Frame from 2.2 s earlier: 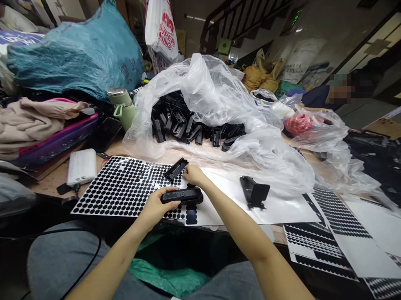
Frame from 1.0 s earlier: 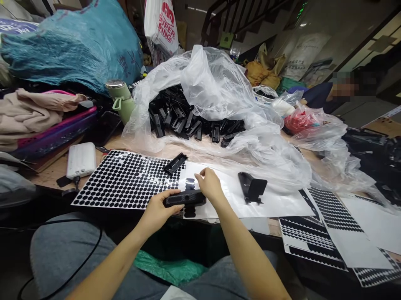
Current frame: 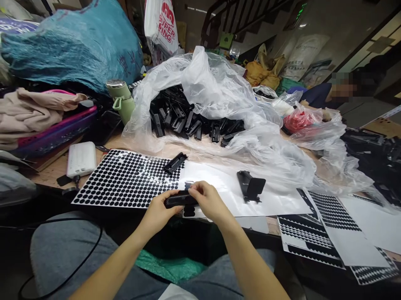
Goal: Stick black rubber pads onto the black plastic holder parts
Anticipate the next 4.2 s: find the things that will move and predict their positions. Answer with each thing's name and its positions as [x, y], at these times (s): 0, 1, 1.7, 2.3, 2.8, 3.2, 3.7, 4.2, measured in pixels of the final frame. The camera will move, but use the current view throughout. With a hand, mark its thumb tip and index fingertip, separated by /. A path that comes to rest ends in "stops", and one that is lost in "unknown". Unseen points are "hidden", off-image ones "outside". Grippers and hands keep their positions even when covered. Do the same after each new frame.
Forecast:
black plastic holder part: [180, 200] [182, 204] [176, 190] [195, 266] hidden hidden hidden hidden
black plastic holder part: hidden hidden [187, 196] [197, 211] [162, 209] [164, 208] [167, 206] [172, 202]
left hand: [182, 205]/[181, 191] [188, 207]/[187, 192] [177, 194]/[172, 186] [177, 229]/[176, 194] [159, 193]/[156, 188] [167, 193]/[162, 186] [168, 193]/[163, 186] [170, 191]/[166, 183]
right hand: [191, 188]/[191, 192] [191, 200]/[190, 205] [201, 184]/[203, 184] [208, 212]/[207, 202] [182, 192]/[180, 195] [175, 200]/[175, 204] [182, 189]/[183, 188] [193, 183]/[193, 182]

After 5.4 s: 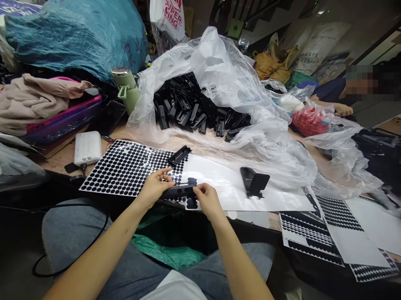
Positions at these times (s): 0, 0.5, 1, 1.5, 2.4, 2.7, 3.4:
black plastic holder part: [179, 156] [179, 156] [179, 155] [174, 188] [179, 172] [179, 173] [180, 179]
left hand: [176, 182]/[173, 168] [174, 187]/[175, 171] [176, 157]/[176, 160] [177, 178]/[179, 181] [174, 165]/[177, 167] [174, 166]/[176, 167] [176, 171]/[179, 173]
right hand: [195, 187]/[195, 190] [191, 195]/[195, 187] [184, 189]/[181, 191] [185, 181]/[185, 184] [192, 181]/[194, 180] [194, 181]/[195, 178] [200, 176]/[200, 180]

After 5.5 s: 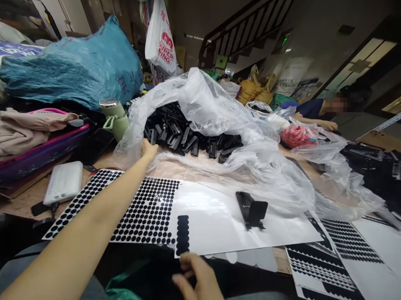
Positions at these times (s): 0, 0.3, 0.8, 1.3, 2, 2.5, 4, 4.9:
black plastic holder part: [152, 138] [154, 158] [146, 230] [157, 236] [169, 213] [170, 230] [173, 229] hidden
small black rubber pad: hidden hidden hidden hidden hidden hidden [175, 242] [200, 240]
left hand: [157, 145]/[152, 141] [155, 161]/[154, 159] [161, 208]/[163, 216] [168, 213]/[168, 222] [170, 204]/[170, 210] [168, 214]/[171, 225] [165, 216]/[172, 229] [176, 142]/[159, 138]
right hand: [180, 260]/[177, 251] [174, 204]/[173, 205] [168, 214]/[167, 220] [176, 219]/[174, 223] [188, 220]/[187, 220] [196, 219]/[197, 222] [178, 241]/[173, 242] [203, 237]/[205, 246]

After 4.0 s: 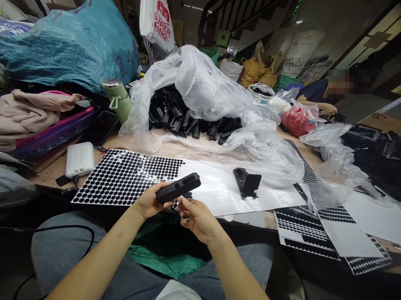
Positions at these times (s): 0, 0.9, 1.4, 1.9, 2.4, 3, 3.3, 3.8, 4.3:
black plastic holder part: hidden hidden [187, 132] [195, 176] [198, 180] [175, 178] [163, 172] [179, 180] [181, 187]
black plastic holder part: hidden hidden [190, 129] [197, 172] [198, 172] [189, 174] [185, 176] [188, 172] [188, 172]
small black rubber pad: [180, 200] [201, 198] [207, 188] [204, 175] hidden hidden hidden hidden hidden
left hand: [170, 183]/[177, 192] [177, 122]/[160, 119] [184, 138]/[182, 126] [183, 176]/[195, 167] [186, 180]/[200, 171] [170, 180]/[171, 168] [160, 179]/[156, 171] [177, 185]/[175, 175] [184, 194]/[184, 180]
right hand: [183, 198]/[178, 201] [203, 196]/[204, 203] [209, 184]/[210, 192] [205, 174]/[205, 179] [206, 178]/[205, 183] [182, 173]/[187, 173] [187, 180]/[191, 183] [192, 194]/[191, 192] [191, 186]/[191, 191]

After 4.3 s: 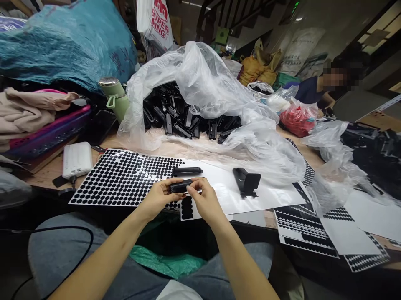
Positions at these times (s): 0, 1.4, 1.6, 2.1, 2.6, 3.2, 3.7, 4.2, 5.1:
black plastic holder part: [180, 187] [184, 194] [189, 214] hidden hidden hidden hidden hidden hidden
black plastic holder part: [187, 172] [187, 172] [187, 172] [188, 171] [178, 179] [178, 185] [179, 187] [183, 185] [184, 185]
left hand: [184, 194]/[184, 179] [188, 202]/[189, 187] [187, 224]/[192, 206] [181, 169]/[181, 163] [177, 171]/[180, 175] [178, 176]/[180, 181] [177, 178]/[179, 183] [180, 177]/[180, 182] [181, 178]/[182, 183]
right hand: [191, 186]/[191, 191] [192, 193]/[194, 196] [199, 187]/[203, 189] [176, 179]/[175, 180] [191, 174]/[191, 178] [190, 181]/[188, 184] [188, 183]/[188, 183] [190, 187]/[186, 182] [192, 190]/[186, 184]

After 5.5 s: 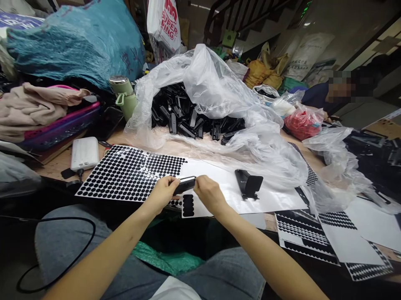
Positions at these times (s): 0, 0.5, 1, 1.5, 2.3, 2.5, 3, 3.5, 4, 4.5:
black plastic holder part: [185, 185] [192, 190] [192, 190] [189, 192] [184, 179] [185, 179] [184, 179] [184, 179] [184, 179] [190, 192]
left hand: [184, 179]/[183, 182] [192, 187]/[195, 178] [190, 183]/[192, 176] [186, 181]/[190, 177] [178, 175]/[179, 173] [178, 175]/[180, 174] [178, 174]/[179, 174] [179, 174]/[179, 174] [179, 174]/[179, 173] [183, 181]/[186, 179]
right hand: [197, 181]/[195, 185] [194, 177]/[193, 177] [203, 180]/[201, 184] [201, 186]/[200, 190] [190, 197]/[194, 195] [193, 197]/[195, 195] [193, 196]/[194, 195] [193, 197]/[192, 197] [190, 198]/[187, 199] [209, 188]/[209, 191]

